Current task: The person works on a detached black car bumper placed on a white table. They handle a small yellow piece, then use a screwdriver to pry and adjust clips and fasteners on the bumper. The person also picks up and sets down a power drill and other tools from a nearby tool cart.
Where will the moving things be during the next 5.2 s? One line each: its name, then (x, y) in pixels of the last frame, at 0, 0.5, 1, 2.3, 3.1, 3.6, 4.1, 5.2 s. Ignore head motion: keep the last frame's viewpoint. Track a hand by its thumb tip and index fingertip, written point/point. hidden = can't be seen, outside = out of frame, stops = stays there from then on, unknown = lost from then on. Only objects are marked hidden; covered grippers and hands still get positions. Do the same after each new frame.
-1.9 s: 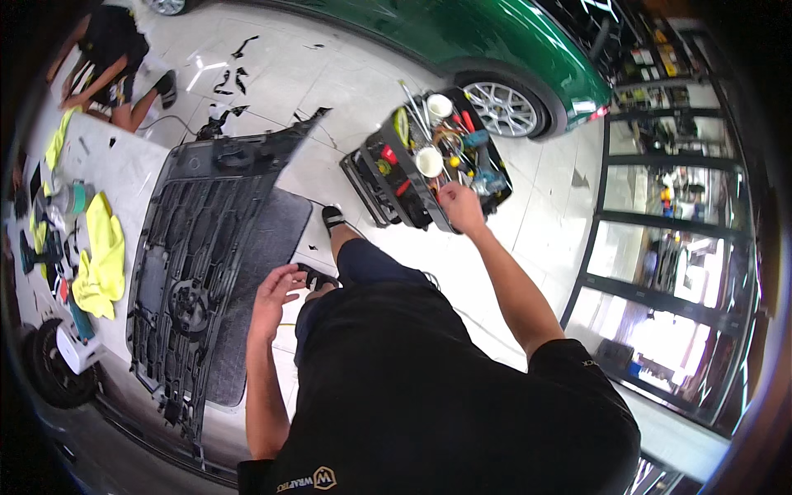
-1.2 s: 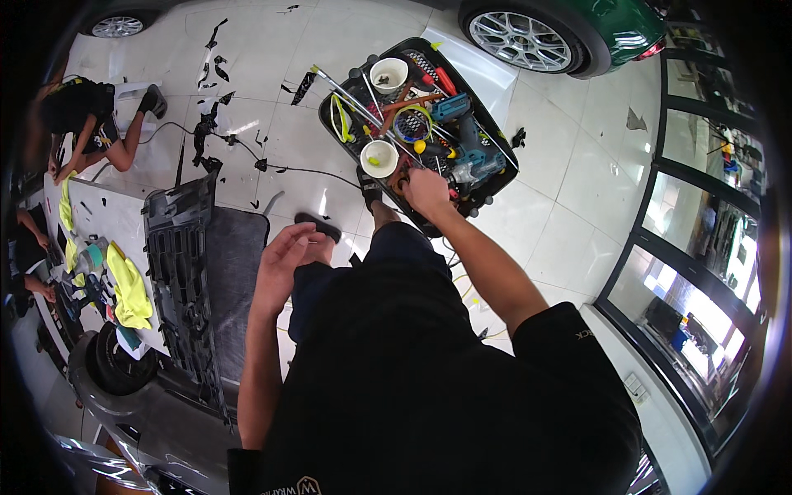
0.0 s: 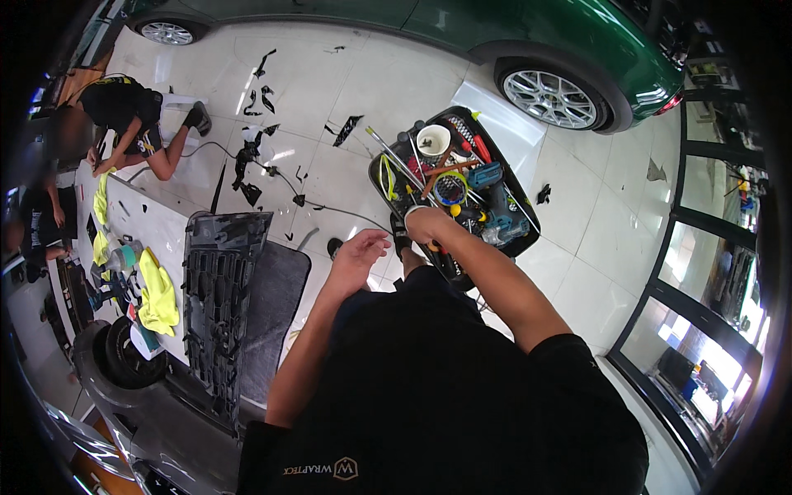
small yellow tape piece: (411, 225) (406, 233) (386, 248) (440, 235) (446, 231) (442, 240) (307, 295) (283, 330)
left hand: (381, 244)/(387, 237) (371, 245)/(377, 234) (381, 256)/(388, 238) (437, 228)/(444, 226) (441, 221)/(450, 220) (428, 233)/(439, 233) (295, 304)/(299, 296) (271, 337)/(274, 330)
right hand: (416, 233)/(417, 231) (413, 240)/(409, 234) (403, 262)/(400, 253) (449, 235)/(447, 237) (464, 230)/(459, 232) (460, 235)/(456, 239) (304, 287)/(306, 291) (269, 332)/(276, 335)

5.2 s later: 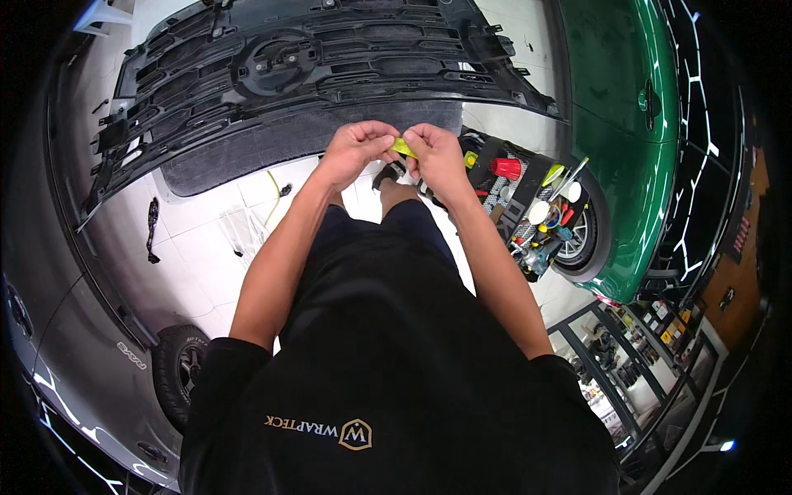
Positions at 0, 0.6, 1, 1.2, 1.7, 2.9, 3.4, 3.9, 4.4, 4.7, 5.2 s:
small yellow tape piece: (403, 147) (419, 149) (407, 155) (407, 159) (408, 136) (399, 116) (410, 126) (392, 122) (394, 117) (389, 118) (400, 119)
left hand: (391, 138)/(399, 135) (401, 150)/(403, 141) (397, 148)/(405, 146) (395, 149)/(405, 147) (395, 138)/(398, 130) (391, 117)/(386, 110) (389, 122)/(384, 119) (381, 117)/(382, 120) (374, 111)/(376, 113) (367, 106)/(377, 101) (392, 123)/(393, 104)
right hand: (405, 134)/(400, 144) (417, 127)/(408, 142) (416, 144)/(405, 150) (417, 148)/(405, 152) (415, 130)/(405, 136) (400, 113)/(395, 117) (394, 119)/(392, 120) (397, 117)/(388, 120) (401, 111)/(395, 115) (397, 111)/(392, 113) (412, 113)/(406, 116)

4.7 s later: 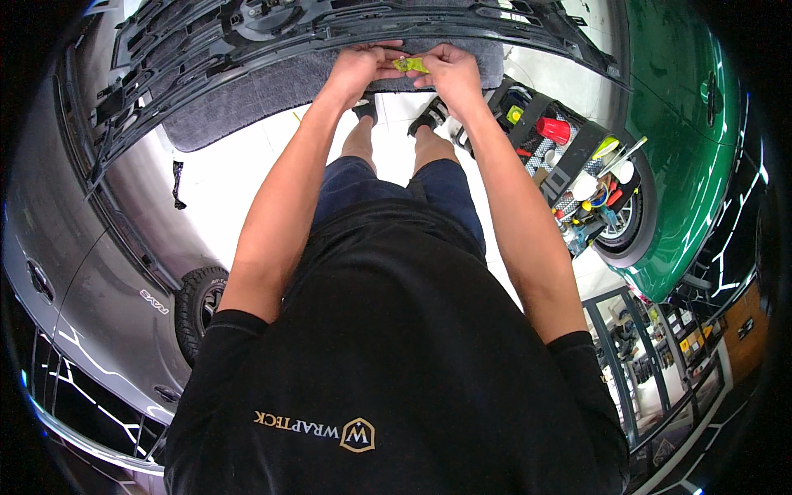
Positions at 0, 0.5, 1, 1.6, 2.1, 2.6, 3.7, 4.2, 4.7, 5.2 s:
small yellow tape piece: (412, 64) (422, 65) (417, 67) (432, 76) (464, 72) (561, 168) (563, 218) stops
left hand: (385, 50)/(400, 45) (415, 70)/(416, 48) (428, 83)/(416, 53) (420, 65)/(424, 67) (411, 58)/(411, 41) (386, 55)/(383, 35) (368, 49)/(363, 44) (350, 51)/(346, 43) (332, 48)/(325, 43) (315, 39)/(316, 42)
right hand: (422, 56)/(416, 59) (438, 59)/(431, 62) (437, 64)/(430, 68) (445, 71)/(437, 74) (481, 74)/(476, 76) (571, 174)/(565, 170) (557, 228)/(561, 219) (566, 224)/(567, 219) (571, 237)/(570, 234) (597, 203)/(596, 199)

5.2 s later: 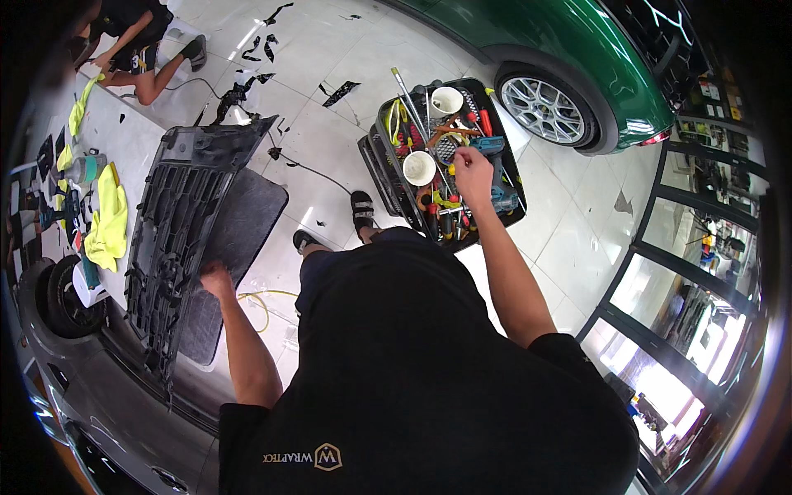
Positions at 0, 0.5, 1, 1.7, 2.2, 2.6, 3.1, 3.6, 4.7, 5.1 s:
left hand: (217, 263)/(220, 263) (217, 260)/(217, 259) (215, 264)/(211, 261) (226, 261)/(225, 259) (234, 257)/(232, 258) (239, 256)/(234, 254) (254, 263)/(252, 262) (254, 263)/(246, 255) (256, 242)/(252, 232) (258, 226)/(257, 218)
right hand: (459, 155)/(458, 152) (447, 141)/(446, 140) (516, 184)/(514, 183) (496, 188)/(496, 186) (474, 173)/(472, 170) (474, 201)/(473, 203) (318, 174)/(315, 144) (235, 122)/(239, 105) (154, 236)/(141, 219) (153, 237)/(143, 219)

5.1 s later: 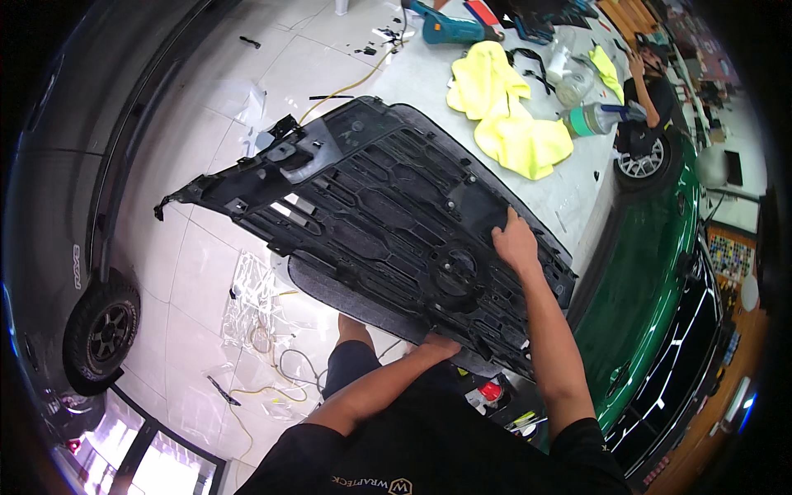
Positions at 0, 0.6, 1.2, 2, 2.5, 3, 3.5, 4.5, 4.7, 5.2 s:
left hand: (466, 338)/(463, 321) (475, 332)/(473, 312) (466, 332)/(461, 310) (438, 306)/(433, 299) (434, 300)/(428, 294) (435, 296)/(422, 287) (435, 283)/(428, 281) (427, 287)/(426, 283) (427, 285)/(428, 281) (429, 280)/(426, 273)
right hand: (498, 229)/(514, 207) (368, 134)/(375, 98) (257, 201)/(224, 127) (456, 493)/(461, 485) (457, 467)/(455, 463) (470, 434)/(469, 431) (451, 451)/(455, 451) (457, 455)/(457, 454) (475, 469)/(474, 466) (456, 479)/(459, 475)

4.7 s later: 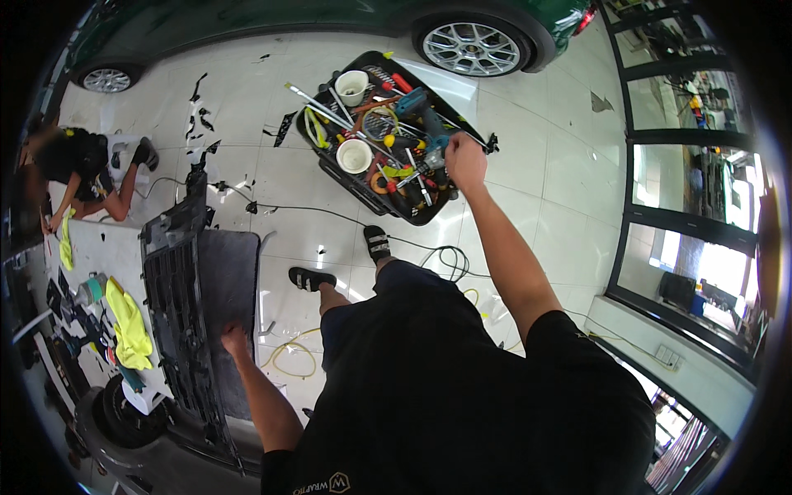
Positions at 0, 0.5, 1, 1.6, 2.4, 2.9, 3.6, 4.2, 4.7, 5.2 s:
white paper cup: (354, 156) (354, 156) (354, 156) (354, 156) (354, 156) (359, 125) (378, 86) (352, 153) stops
teal cordless power drill: (431, 125) (431, 125) (433, 132) (430, 142) stops
left hand: (236, 321)/(235, 318) (232, 321)/(232, 321) (230, 323)/(231, 326) (239, 334)/(234, 336) (238, 331)/(237, 328) (236, 327)/(235, 325) (238, 330)/(238, 332) (237, 329)/(239, 333) (235, 326)/(237, 331) (231, 325)/(233, 329)
right hand: (454, 144)/(453, 144) (500, 150)/(493, 145) (452, 151)/(452, 141) (454, 132)/(453, 130) (369, 175)/(350, 140) (373, 127)/(363, 101) (395, 81)/(401, 58) (358, 164)/(349, 137) (419, 203)/(420, 189) (432, 228)/(422, 213)

